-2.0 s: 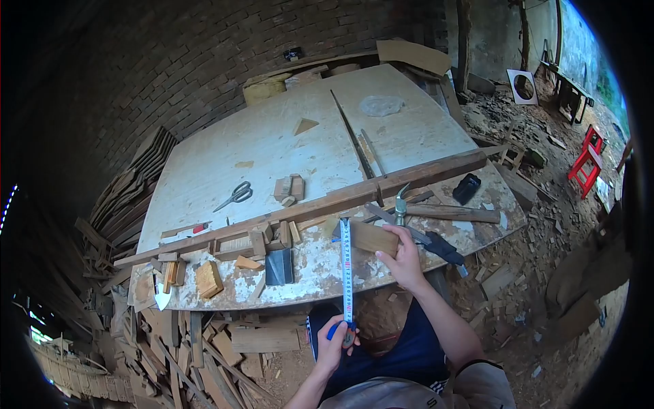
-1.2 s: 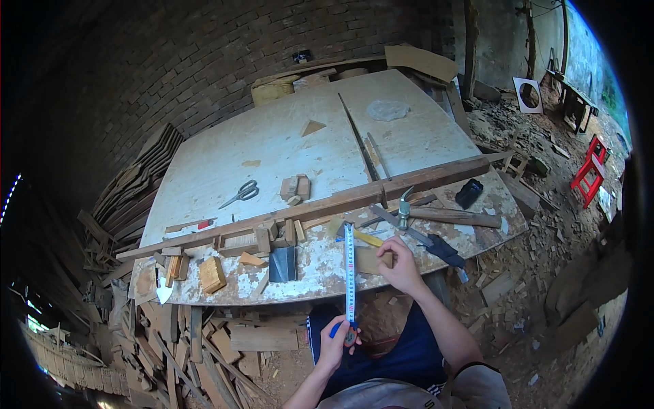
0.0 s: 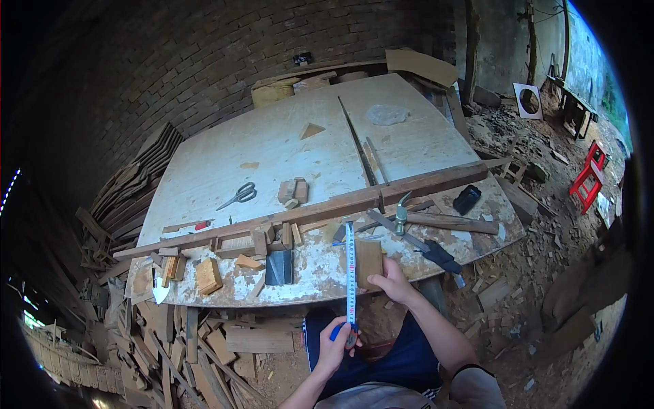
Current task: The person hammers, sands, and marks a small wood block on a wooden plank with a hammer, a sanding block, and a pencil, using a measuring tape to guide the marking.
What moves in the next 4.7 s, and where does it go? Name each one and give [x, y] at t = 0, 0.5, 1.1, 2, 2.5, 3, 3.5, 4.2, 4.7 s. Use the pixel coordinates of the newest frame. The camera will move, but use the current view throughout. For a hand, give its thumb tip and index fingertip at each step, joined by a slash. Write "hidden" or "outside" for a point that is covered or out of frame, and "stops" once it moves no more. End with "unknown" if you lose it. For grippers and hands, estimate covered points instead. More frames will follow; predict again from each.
blue tape measure: [352, 292] [367, 293] [371, 301] [377, 310] stops
small rectangular wood block: [368, 264] [381, 263] [374, 261] [382, 254] stops
left hand: [348, 324]/[355, 322] [361, 327]/[365, 324] [362, 335]/[368, 333] [360, 348]/[372, 348] [369, 351]/[382, 354] [366, 351]/[380, 356] stops
right hand: [368, 275]/[364, 258] [369, 271]/[363, 265] [372, 267]/[366, 258] [382, 258]/[378, 249] [382, 258]/[377, 250] [382, 258]/[376, 251] [390, 250]/[377, 250] [411, 242]/[375, 249] [405, 242]/[375, 244]

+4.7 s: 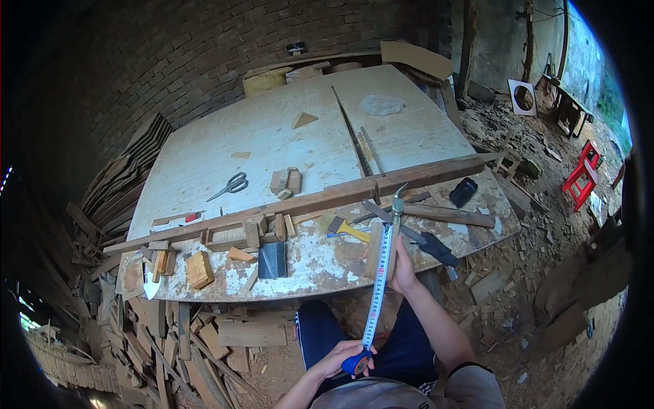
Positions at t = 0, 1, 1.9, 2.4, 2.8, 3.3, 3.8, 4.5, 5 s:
blue tape measure: [375, 305] [376, 308] [358, 309] [356, 310] [356, 310] [358, 310] stops
small rectangular wood block: [379, 252] [380, 252] [361, 245] [362, 243] stops
left hand: [361, 346]/[374, 352] [355, 349]/[374, 359] [344, 347]/[362, 354] stops
right hand: [402, 234]/[372, 236] [402, 235]/[372, 235] [367, 266]/[374, 231] [370, 265]/[375, 229] [371, 265]/[376, 229] [372, 265]/[376, 229] [374, 265]/[378, 231] [377, 264]/[379, 231] [383, 252]/[382, 233]

